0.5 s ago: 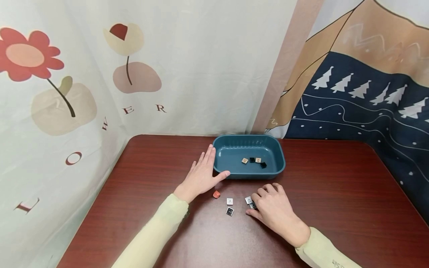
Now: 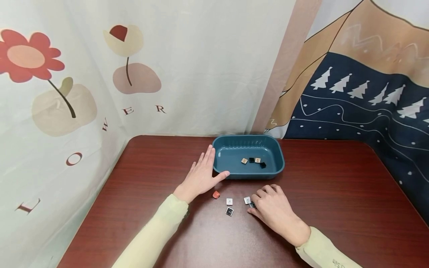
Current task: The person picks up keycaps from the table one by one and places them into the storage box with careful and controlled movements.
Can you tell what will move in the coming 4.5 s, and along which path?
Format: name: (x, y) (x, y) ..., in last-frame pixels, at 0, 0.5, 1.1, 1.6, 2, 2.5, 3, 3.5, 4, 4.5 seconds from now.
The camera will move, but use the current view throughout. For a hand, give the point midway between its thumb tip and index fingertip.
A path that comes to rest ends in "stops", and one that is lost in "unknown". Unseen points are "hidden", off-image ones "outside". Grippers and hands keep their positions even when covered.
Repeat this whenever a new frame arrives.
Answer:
dark gray keycap: (252, 205) (253, 203) (256, 198) (258, 194) (259, 189) (261, 181) (262, 170) (261, 161) (254, 154) (255, 157)
right hand: (247, 207) (248, 205) (252, 199) (252, 194) (252, 189) (253, 181) (254, 170) (252, 161) (247, 154) (246, 157)

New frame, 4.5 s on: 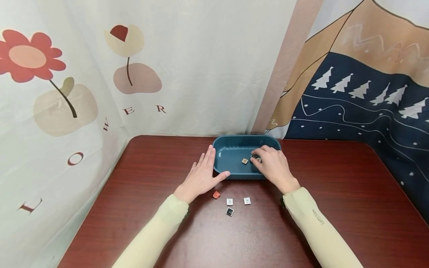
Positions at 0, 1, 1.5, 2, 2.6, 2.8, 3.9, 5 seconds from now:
right hand: (247, 157) (248, 157) (246, 164) (243, 181) (239, 194) (237, 197) (236, 204) (241, 205)

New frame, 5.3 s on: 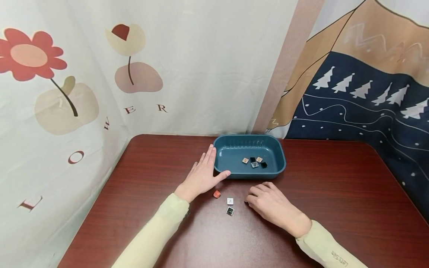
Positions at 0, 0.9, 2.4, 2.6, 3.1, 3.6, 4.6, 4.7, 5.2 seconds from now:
white keycap: (247, 203) (249, 198) (250, 169) (251, 167) (248, 163) (247, 158) (244, 168) stops
right hand: (243, 203) (244, 200) (245, 171) (244, 168) (241, 162) (239, 159) (245, 154) (249, 153) (269, 158)

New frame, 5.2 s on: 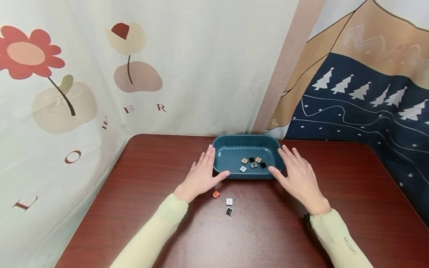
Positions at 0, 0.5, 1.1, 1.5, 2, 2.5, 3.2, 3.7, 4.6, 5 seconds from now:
white keycap: hidden hidden (204, 179) (204, 179) (204, 179) (205, 180) (203, 183) (203, 179) (216, 168) (224, 164)

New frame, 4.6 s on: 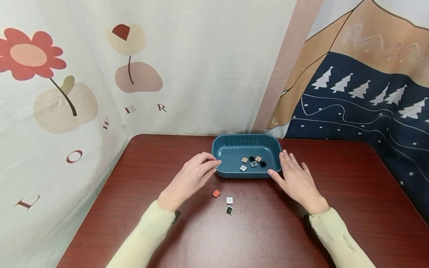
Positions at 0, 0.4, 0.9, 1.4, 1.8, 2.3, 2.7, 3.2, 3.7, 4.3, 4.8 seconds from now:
white keycap: (216, 167) (224, 163) (228, 159) (230, 157) stops
left hand: (213, 167) (220, 164) (225, 160) (227, 158) (228, 159) (230, 157) (229, 154) (224, 166) (216, 186) (214, 197) (209, 197)

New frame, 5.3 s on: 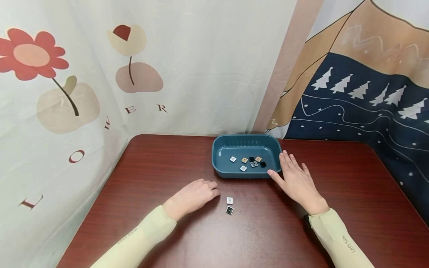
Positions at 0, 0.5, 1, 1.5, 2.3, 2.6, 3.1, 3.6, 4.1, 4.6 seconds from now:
red keycap: hidden hidden hidden hidden (231, 150) (232, 153) (234, 158) (235, 161) hidden hidden
left hand: (205, 195) (208, 190) (214, 176) (220, 156) (228, 150) (230, 152) (231, 159) (231, 162) (233, 157) (234, 165)

